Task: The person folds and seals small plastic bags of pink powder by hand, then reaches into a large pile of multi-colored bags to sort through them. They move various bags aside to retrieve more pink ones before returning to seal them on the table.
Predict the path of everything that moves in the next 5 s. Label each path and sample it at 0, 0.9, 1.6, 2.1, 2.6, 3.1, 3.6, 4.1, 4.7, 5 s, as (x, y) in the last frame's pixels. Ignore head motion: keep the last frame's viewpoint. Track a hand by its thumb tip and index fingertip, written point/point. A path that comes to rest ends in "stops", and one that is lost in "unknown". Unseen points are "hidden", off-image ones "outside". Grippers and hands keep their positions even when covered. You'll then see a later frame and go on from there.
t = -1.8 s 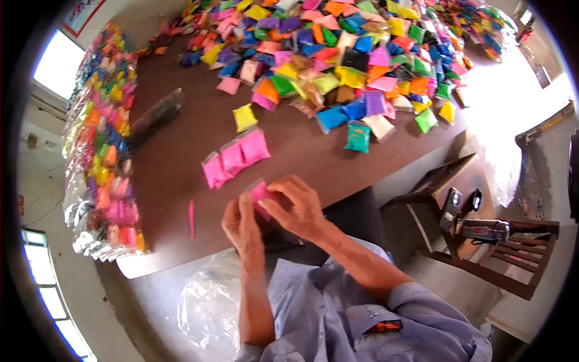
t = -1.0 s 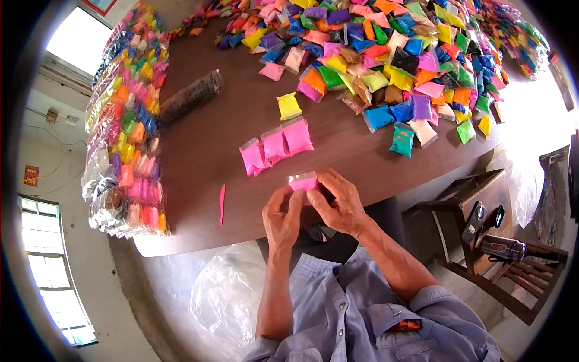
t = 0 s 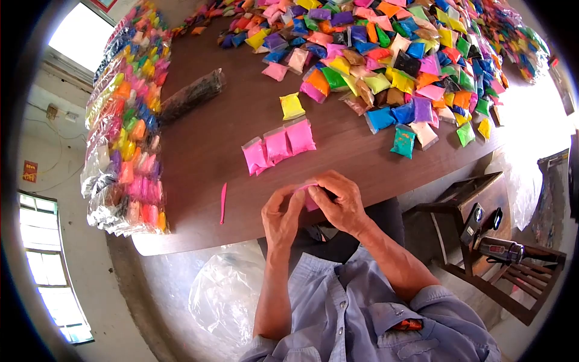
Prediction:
small pink powder bag: (308, 195) (305, 191) (309, 181) (310, 177) (308, 177) (306, 182) (305, 189) (306, 196) stops

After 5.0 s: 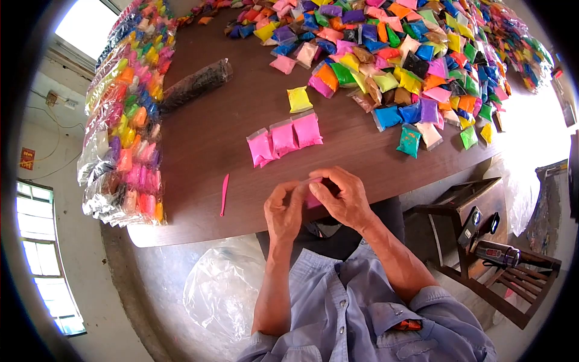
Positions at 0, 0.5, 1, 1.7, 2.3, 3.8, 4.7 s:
small pink powder bag: (313, 195) (313, 197) (315, 198) (310, 192) (310, 181) (309, 172) (310, 182)
left hand: (301, 187)/(301, 184) (303, 188)/(303, 185) (307, 188)/(305, 191) (306, 191)/(301, 198) (312, 187)/(309, 186) (305, 186)/(301, 187) (302, 183)/(302, 182)
right hand: (316, 184)/(315, 179) (316, 185)/(315, 179) (319, 186)/(318, 181) (318, 183)/(317, 176) (321, 182)/(320, 173) (323, 180)/(322, 163) (322, 184)/(320, 172)

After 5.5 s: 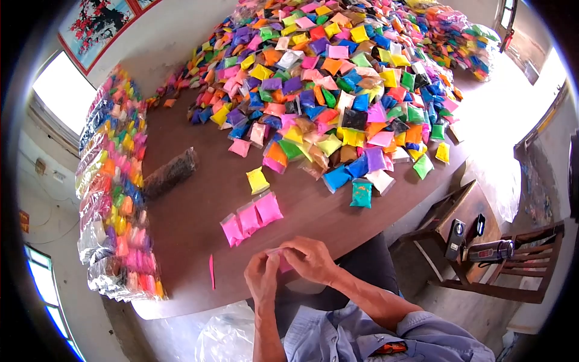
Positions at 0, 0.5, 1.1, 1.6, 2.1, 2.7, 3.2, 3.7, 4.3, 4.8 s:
thin pink plastic stick tool: (212, 271) (212, 271) (212, 271) (213, 270) (250, 268) (265, 251) (273, 250) (265, 254) (265, 255) (268, 249)
left hand: (272, 255)/(274, 253) (267, 258)/(267, 254) (213, 278)/(209, 278) (211, 275)/(209, 275) (246, 276)/(245, 276) (262, 257)/(259, 254) (270, 253)/(267, 251) (262, 260)/(260, 257) (259, 260)/(259, 258) (263, 254)/(261, 252)
right hand: (285, 252)/(282, 248) (283, 251)/(282, 246) (293, 261)/(294, 246) (295, 271)/(289, 262) stops

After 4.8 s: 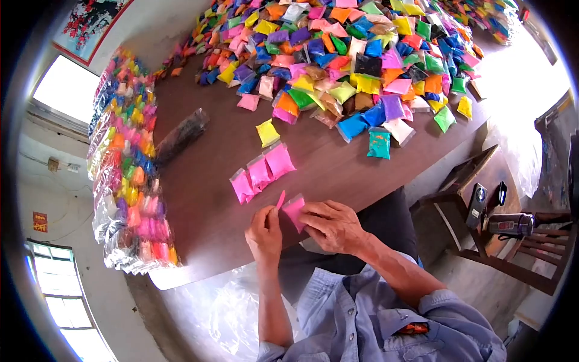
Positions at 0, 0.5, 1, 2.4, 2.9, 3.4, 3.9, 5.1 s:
thin pink plastic stick tool: (279, 205) (280, 206) (289, 205) hidden (279, 212) (278, 208) (278, 210) (271, 223)
left hand: (273, 210)/(272, 209) (274, 210)/(273, 209) (285, 204)/(284, 203) (283, 221)/(281, 219) (274, 218)/(272, 218) (274, 214)/(272, 214) (275, 216)/(273, 215) (268, 228)/(266, 229)
right hand: (309, 229)/(303, 219) (311, 226)/(303, 219) (310, 228)/(302, 219) (307, 226)/(302, 219) (305, 226)/(302, 215) (303, 224)/(301, 210) (304, 223)/(300, 211) (300, 215)/(295, 209)

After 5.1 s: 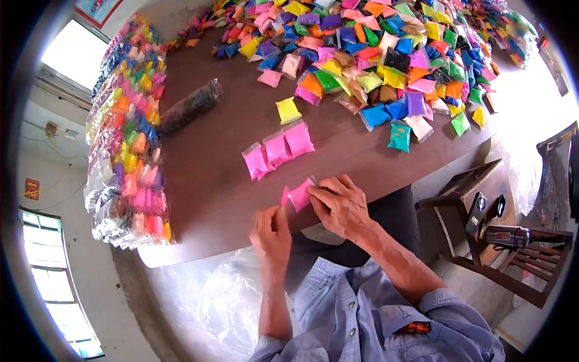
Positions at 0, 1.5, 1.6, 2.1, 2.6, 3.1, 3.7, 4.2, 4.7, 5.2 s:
small pink powder bag: (301, 195) (298, 197) (297, 197) (299, 196) (298, 195) (298, 194) (299, 196) (286, 194) (277, 192) (275, 191)
thin pink plastic stick tool: (284, 203) hidden (280, 198) (282, 193) (276, 197) (269, 202) (225, 205) stops
left hand: (281, 209)/(278, 209) (289, 207)/(287, 207) (278, 204)/(275, 205) (280, 200)/(279, 200) (282, 208)/(280, 207) (271, 210)/(270, 209) (224, 210)/(223, 211) stops
right hand: (316, 198)/(313, 190) (309, 209)/(315, 194) (310, 209)/(314, 195) (311, 209)/(316, 196) (308, 205)/(312, 192) (309, 200)/(313, 189) (302, 213)/(302, 196) (288, 209)/(282, 196) (276, 206)/(271, 192) (275, 209)/(268, 193)

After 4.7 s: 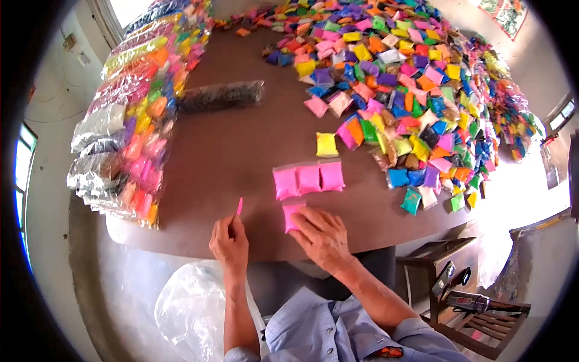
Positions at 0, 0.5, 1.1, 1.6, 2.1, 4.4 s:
left hand: (236, 218)/(233, 219) (235, 219)/(234, 220) (236, 219)/(234, 219) (242, 214)/(239, 213) stops
right hand: (296, 231)/(297, 217) (295, 233)/(296, 217) (310, 226)/(312, 215) (318, 222)/(317, 211) (321, 225)/(318, 215) (460, 115)/(466, 109)

